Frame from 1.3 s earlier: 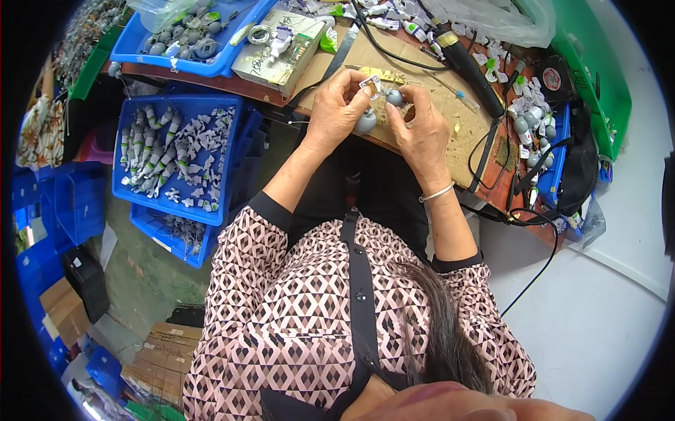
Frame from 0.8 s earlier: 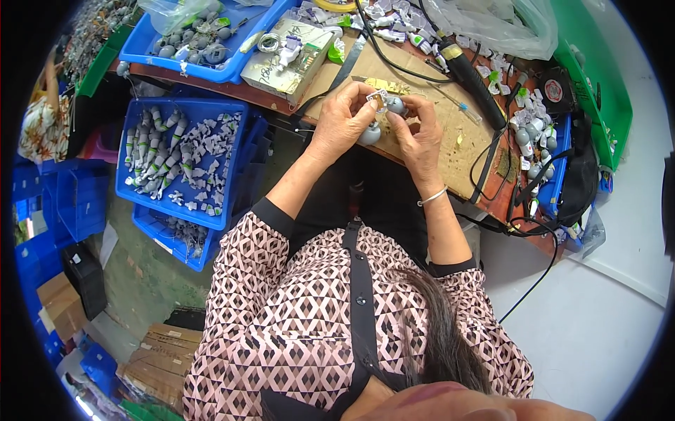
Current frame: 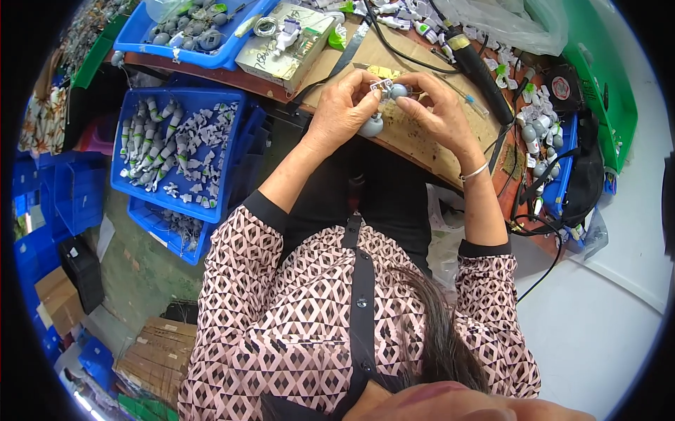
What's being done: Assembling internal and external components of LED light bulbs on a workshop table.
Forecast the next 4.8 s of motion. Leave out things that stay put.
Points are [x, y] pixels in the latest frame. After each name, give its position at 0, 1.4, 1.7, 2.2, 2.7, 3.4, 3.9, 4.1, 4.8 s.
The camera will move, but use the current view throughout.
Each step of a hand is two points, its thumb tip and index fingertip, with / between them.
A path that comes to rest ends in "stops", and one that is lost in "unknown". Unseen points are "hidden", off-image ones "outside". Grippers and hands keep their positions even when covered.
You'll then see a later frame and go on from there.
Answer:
right hand: [399, 102]/[399, 84] [403, 98]/[418, 80] [410, 102]/[421, 85] [405, 108]/[397, 91] [406, 106]/[404, 86] [402, 98]/[410, 83] [404, 97]/[405, 79] [404, 97]/[410, 80] [403, 98]/[400, 87]

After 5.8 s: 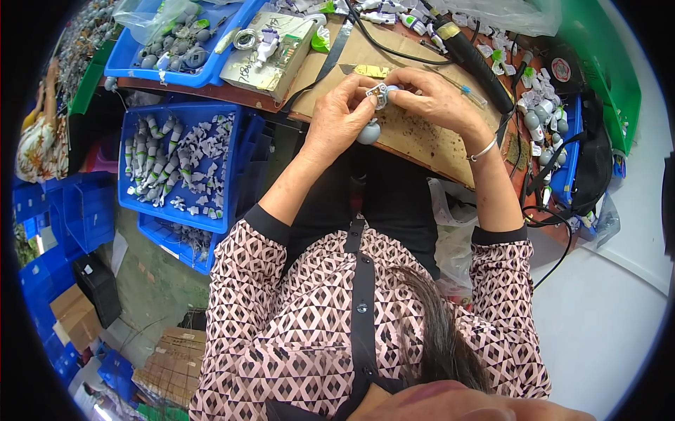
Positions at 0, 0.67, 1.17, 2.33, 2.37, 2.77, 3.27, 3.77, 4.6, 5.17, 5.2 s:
grey ball-joint assembly with white connector: [376, 103] [372, 104] [368, 104] [364, 105] [363, 106] [365, 102] [364, 102] [355, 110] [356, 113] [344, 111] [344, 111]
left hand: [375, 99]/[377, 89] [373, 98]/[377, 90] [368, 95]/[374, 89] [366, 98]/[371, 89] [366, 98]/[371, 89] [364, 95]/[361, 86] [359, 97]/[354, 98] [352, 86]/[348, 88] [360, 79]/[376, 97] [342, 79]/[359, 88] [342, 79]/[359, 88]
right hand: [388, 94]/[389, 89] [382, 93]/[381, 94] [381, 93]/[374, 89] [376, 100]/[370, 94] [375, 101]/[371, 91] [379, 91]/[372, 93] [379, 90]/[371, 96] [361, 93]/[364, 90] [360, 100]/[355, 73] [445, 62]/[458, 38] [444, 61]/[457, 37]

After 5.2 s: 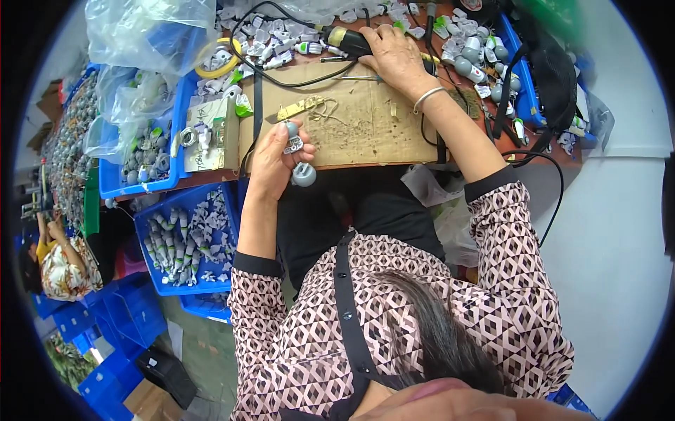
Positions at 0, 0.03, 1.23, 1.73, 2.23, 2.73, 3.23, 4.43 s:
grey ball-joint assembly with white connector: [295, 148] [295, 148] [320, 138] [314, 138] stops
black electric screwdriver: [380, 49] [381, 48] [340, 24] [316, 53] [316, 52] [319, 59] [332, 60] [326, 81]
left hand: [280, 125]/[299, 123] [280, 125]/[299, 123] [307, 115]/[323, 115] [293, 115]/[315, 111] stops
right hand: [365, 58]/[363, 30] [364, 57]/[362, 29] outside outside [330, 8]/outside [341, 48]/outside [402, 53]/[338, 8] [405, 81]/[328, 27]

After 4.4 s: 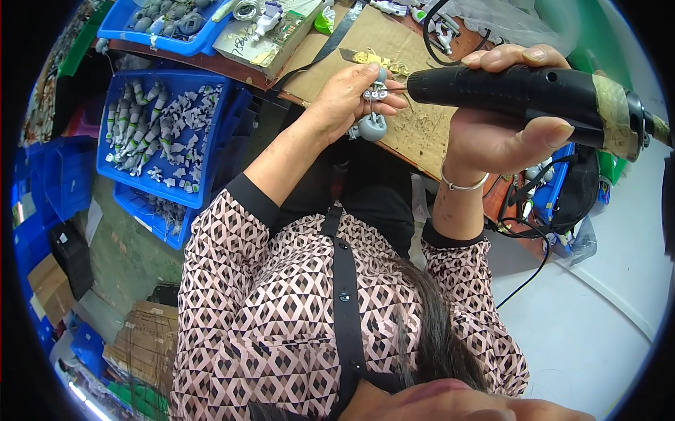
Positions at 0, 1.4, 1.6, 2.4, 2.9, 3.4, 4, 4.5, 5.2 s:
black electric screwdriver: [517, 95] [514, 88] [511, 86] [509, 81] [503, 77] [524, 92] [526, 84] [526, 93] [513, 102]
right hand: [573, 159]/[534, 55] [573, 144]/[530, 44] [570, 151]/[526, 45] [565, 135]/[514, 35] [548, 122]/[504, 25] [567, 147]/[520, 39] [572, 142]/[518, 41] [565, 156]/[518, 50] [554, 190]/[519, 61]

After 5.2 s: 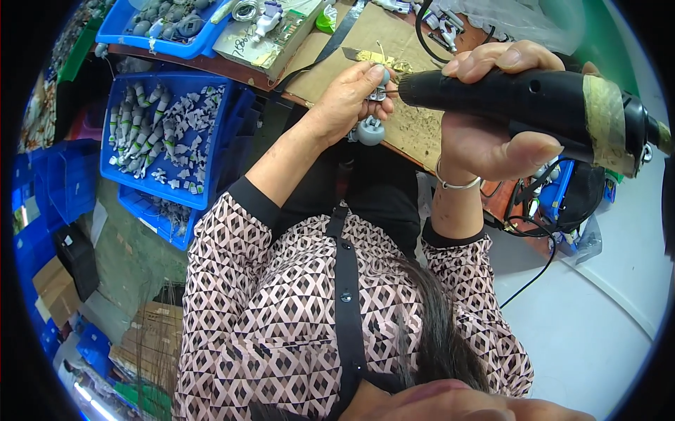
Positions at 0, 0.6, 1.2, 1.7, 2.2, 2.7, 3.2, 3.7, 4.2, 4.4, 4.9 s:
grey ball-joint assembly with white connector: [376, 98] [378, 100] [377, 100] [371, 89] [380, 82] [389, 85] [396, 89] [398, 95] [389, 101] [388, 106] [387, 107]
black electric screwdriver: [519, 101] [511, 107] [560, 82] [486, 54] [506, 77] stops
left hand: [381, 64]/[393, 77] [386, 68]/[397, 80] [380, 68]/[393, 79] [363, 55]/[385, 60] [353, 63]/[364, 64] [365, 93]/[375, 80] [369, 98]/[383, 84] [371, 102]/[391, 91] [365, 104]/[381, 100] [365, 106]/[380, 102] [371, 109]/[375, 93]
right hand: [560, 191]/[524, 59] [532, 175]/[485, 40] [623, 108]/[567, 33] [458, 41]/[472, 27] [397, 95]/[410, 70] [408, 96]/[410, 64] [418, 103]/[427, 75] [413, 112]/[425, 85] [404, 102]/[402, 92] [403, 95]/[396, 102] [400, 88]/[402, 105]

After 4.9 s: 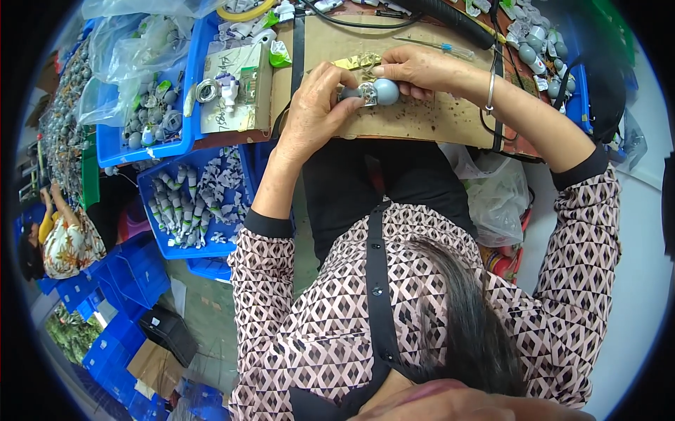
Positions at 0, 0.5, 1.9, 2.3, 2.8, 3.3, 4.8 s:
grey ball-joint assembly with white connector: [371, 94] [377, 96] [342, 82] [317, 70] [321, 76] [314, 73] [331, 78]
left hand: [357, 103]/[351, 88] [365, 103]/[360, 88] [353, 99]/[340, 66] [315, 76]/[317, 55] [317, 83]/[318, 61] [318, 83]/[313, 58] [341, 98]/[321, 69]
right hand: [372, 70]/[386, 83] [378, 98]/[397, 93] [358, 83]/[339, 80] [342, 116]/[343, 116] [334, 134]/[336, 131] [327, 126]/[333, 118] [344, 83]/[346, 82]

